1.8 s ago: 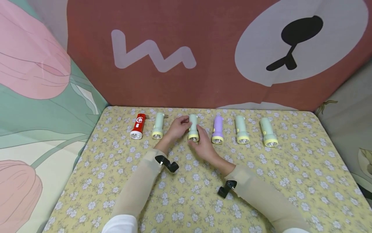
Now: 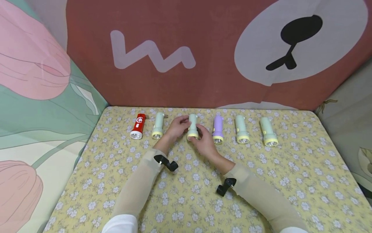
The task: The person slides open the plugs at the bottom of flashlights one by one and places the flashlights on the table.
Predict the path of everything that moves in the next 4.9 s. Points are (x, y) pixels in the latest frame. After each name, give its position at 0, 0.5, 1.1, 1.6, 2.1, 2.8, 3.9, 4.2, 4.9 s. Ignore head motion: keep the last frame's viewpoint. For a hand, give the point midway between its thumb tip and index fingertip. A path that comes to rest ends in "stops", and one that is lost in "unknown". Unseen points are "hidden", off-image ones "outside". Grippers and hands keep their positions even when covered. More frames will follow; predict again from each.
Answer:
right hand: (193, 130) (193, 130) (193, 129) (195, 125) (197, 124) (198, 124) (198, 126) stops

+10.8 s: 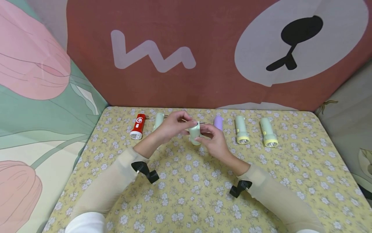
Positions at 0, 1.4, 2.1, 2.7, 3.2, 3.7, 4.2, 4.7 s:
mint green flashlight: (195, 133) (195, 131) (194, 130) (193, 128) (193, 128) (193, 124) (191, 120) (185, 115)
left hand: (196, 124) (196, 120) (194, 117) (193, 116) (192, 115) (190, 114) (189, 110) (183, 105)
right hand: (197, 134) (197, 132) (198, 131) (198, 134) (198, 136) (198, 132) (196, 127) (190, 120)

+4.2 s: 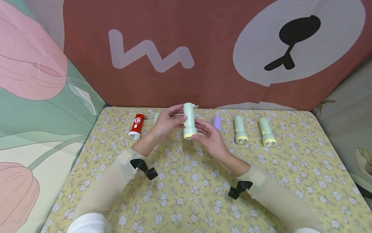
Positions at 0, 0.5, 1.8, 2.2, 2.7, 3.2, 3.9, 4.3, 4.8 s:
mint green flashlight: (189, 120) (184, 114) (177, 120) (177, 121) (177, 124) stops
left hand: (187, 110) (182, 105) (176, 112) (177, 113) (177, 116) stops
right hand: (195, 127) (188, 120) (181, 124) (181, 125) (180, 128) stops

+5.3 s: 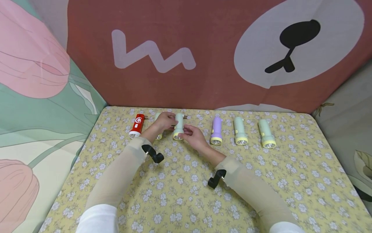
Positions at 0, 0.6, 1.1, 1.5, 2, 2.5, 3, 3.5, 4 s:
left hand: (178, 118) (178, 117) (177, 113) (180, 117) (189, 122) (200, 122) (213, 123) (215, 119) (214, 117)
right hand: (183, 129) (183, 129) (184, 131) (188, 137) (201, 141) (215, 139) (218, 136) (216, 136) (214, 135)

